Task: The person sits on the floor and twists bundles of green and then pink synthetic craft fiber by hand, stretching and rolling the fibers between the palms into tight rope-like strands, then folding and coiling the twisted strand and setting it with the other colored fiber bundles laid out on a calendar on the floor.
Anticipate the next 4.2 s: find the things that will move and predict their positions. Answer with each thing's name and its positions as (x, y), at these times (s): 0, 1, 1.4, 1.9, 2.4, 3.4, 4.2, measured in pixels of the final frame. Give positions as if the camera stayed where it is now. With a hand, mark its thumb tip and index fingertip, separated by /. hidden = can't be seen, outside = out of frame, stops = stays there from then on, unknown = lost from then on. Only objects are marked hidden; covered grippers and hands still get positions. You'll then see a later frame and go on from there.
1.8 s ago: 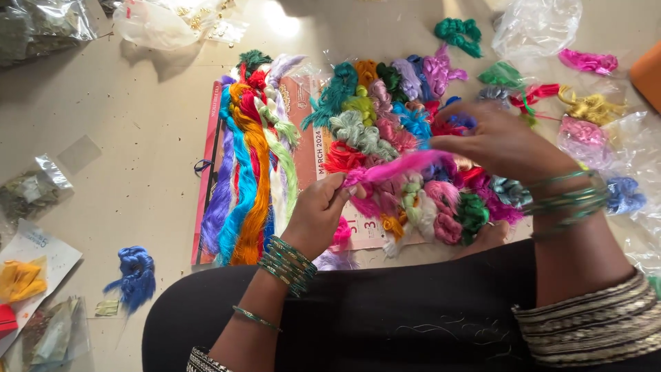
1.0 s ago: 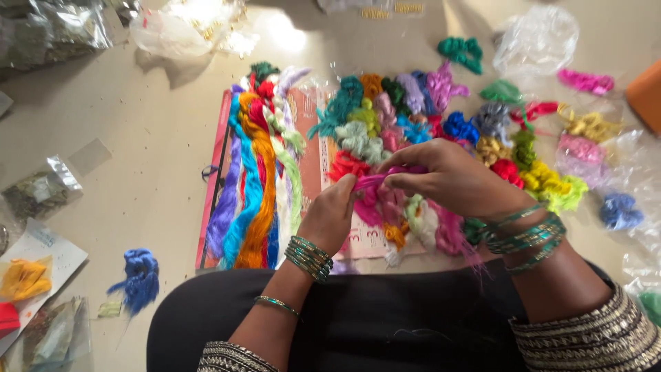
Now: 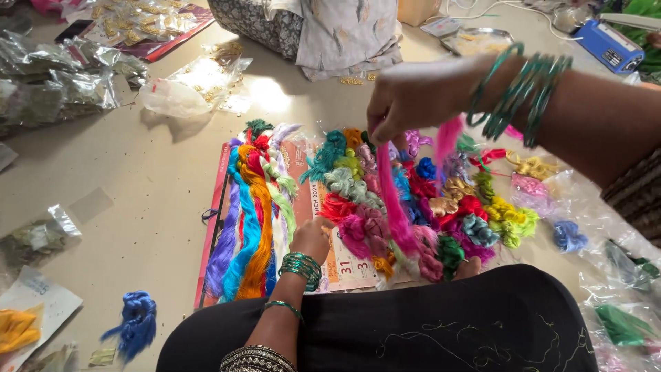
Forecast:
bright pink fiber strand: (385, 155) (350, 134) (391, 147) (368, 207) (325, 200) (396, 188) (397, 183)
left hand: (326, 234)/(329, 229) (314, 200)/(309, 191) (311, 219)/(312, 224) (336, 220)/(326, 227) (330, 206)/(318, 171) (334, 214)/(332, 209) (336, 223)/(335, 215)
right hand: (372, 144)/(380, 143) (332, 152)/(341, 151) (390, 143)/(399, 153) (354, 206)/(365, 198) (304, 225)/(307, 219) (425, 190)/(411, 192) (398, 182)/(394, 165)

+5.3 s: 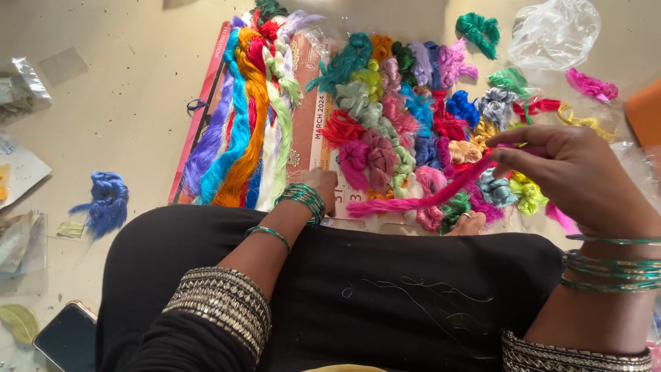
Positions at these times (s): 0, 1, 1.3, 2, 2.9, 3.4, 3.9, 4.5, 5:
bright pink fiber strand: (485, 165) (459, 157) (498, 134) (471, 170) (411, 142) (403, 136) (401, 136) (393, 132) (390, 124)
left hand: (332, 215)/(333, 190) (423, 173)/(428, 157) (371, 179)/(366, 182) (470, 201)/(479, 135) (334, 141)/(336, 164) (324, 129)/(332, 151) (311, 116)/(323, 134) (306, 110)/(318, 128) (297, 103)/(310, 122)
right hand: (501, 153)/(490, 144) (486, 150)/(472, 138) (544, 113)/(533, 101) (457, 174)/(441, 162) (453, 155)/(442, 134) (457, 147)/(445, 121) (504, 112)/(457, 125) (499, 109)/(445, 125) (495, 112)/(443, 123)

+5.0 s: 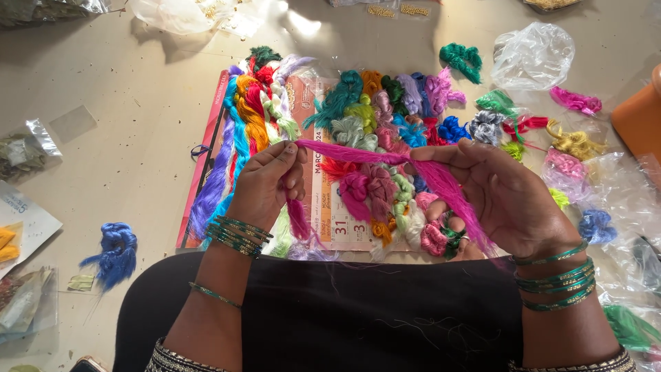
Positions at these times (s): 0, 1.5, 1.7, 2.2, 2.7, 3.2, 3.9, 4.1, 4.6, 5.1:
bright pink fiber strand: (377, 158) (381, 193) (394, 174) (430, 167) (412, 182) (405, 186) (394, 174) (403, 164) (393, 159) (418, 158)
left hand: (290, 146)/(303, 162) (327, 171)/(336, 190) (329, 177)/(338, 192) (329, 216)/(332, 197) (415, 219)/(405, 149) (389, 194)/(398, 180) (347, 188)/(356, 203) (340, 181)/(346, 201) (324, 168)/(332, 183) (321, 212)/(316, 200)
right hand: (471, 141)/(425, 154) (408, 219)/(402, 214) (430, 181)/(419, 188) (445, 157)/(437, 157) (408, 190)/(404, 176) (411, 201)/(402, 175) (422, 180)/(417, 164) (442, 161)/(438, 145) (445, 161)/(442, 143) (436, 163)/(434, 141)

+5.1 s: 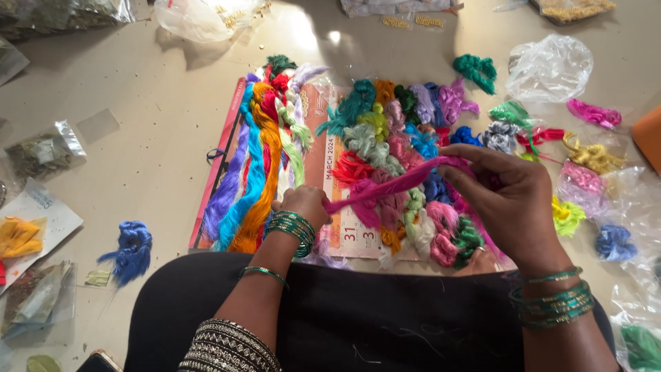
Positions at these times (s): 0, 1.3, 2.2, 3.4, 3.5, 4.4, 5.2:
bright pink fiber strand: (429, 167) (468, 141) (466, 151) (460, 159) (464, 157) (482, 157) (496, 162)
left hand: (331, 218)/(326, 206) (332, 206)/(330, 212) (455, 203)/(452, 146) (396, 198)/(395, 186) (395, 200)/(395, 187) (378, 231)/(378, 230) (389, 236)/(389, 227)
right hand: (446, 174)/(445, 152) (503, 135)/(525, 111) (468, 153)/(483, 131) (484, 146)/(494, 133) (492, 144)/(499, 138) (518, 138)/(526, 130) (511, 137)/(526, 126)

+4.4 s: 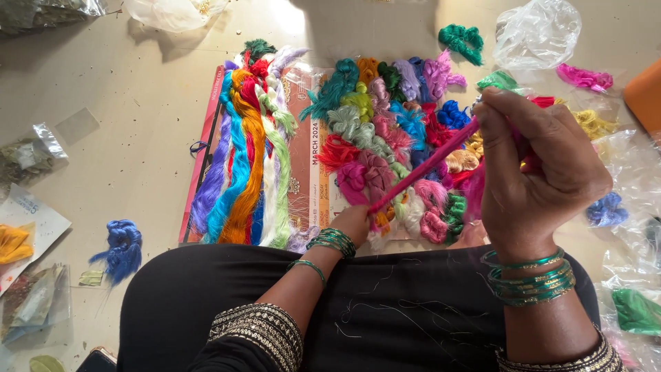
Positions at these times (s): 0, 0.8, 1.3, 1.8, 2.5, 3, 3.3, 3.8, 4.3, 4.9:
bright pink fiber strand: (465, 134) (466, 138) (465, 138) (459, 137) (473, 136) (490, 138) (486, 138) (482, 140) (486, 148) (476, 139)
left hand: (369, 216)/(370, 214) (377, 220)/(377, 211) (432, 216)/(421, 210) (397, 208)/(387, 202) (378, 240)/(369, 236) (360, 258)/(351, 236) (344, 249)/(334, 239) (347, 236)/(355, 223) (315, 217)/(306, 207) (441, 213)/(429, 182)
right hand: (488, 112)/(494, 102) (480, 110)/(494, 98) (479, 120)/(486, 109) (473, 111)/(483, 106) (494, 107)/(505, 104) (514, 112)/(526, 105) (509, 116)/(518, 107) (500, 112)/(511, 109) (501, 116)/(517, 104) (496, 120)/(505, 110)

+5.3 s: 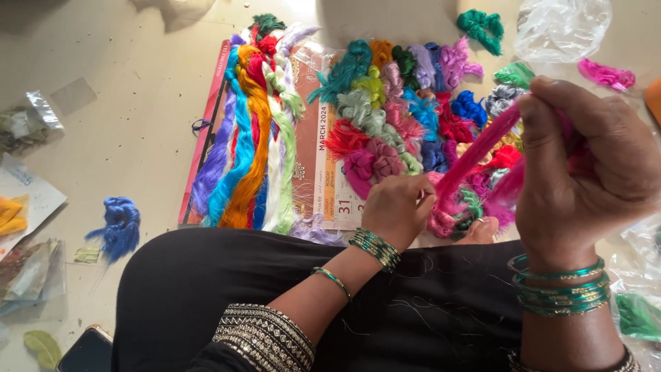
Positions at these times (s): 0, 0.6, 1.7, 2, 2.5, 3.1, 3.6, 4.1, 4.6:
bright pink fiber strand: (501, 126) (500, 125) (502, 125) (501, 129) (428, 170) (426, 160) (438, 166) (427, 179) (405, 179)
left hand: (434, 198)/(428, 195) (443, 193)/(442, 183) (391, 224)/(389, 232) (371, 230)/(367, 220) (399, 116)/(434, 107) (396, 186)/(408, 192) (373, 227)/(380, 180) (423, 194)/(438, 191) (358, 196)/(354, 216)
right hand: (530, 112)/(542, 99) (522, 116)/(535, 102) (536, 120)/(542, 97) (524, 107)/(538, 95) (433, 156)/(426, 133) (441, 155)/(434, 137) (447, 156)/(443, 138) (437, 171)/(418, 156) (428, 182)/(415, 161)

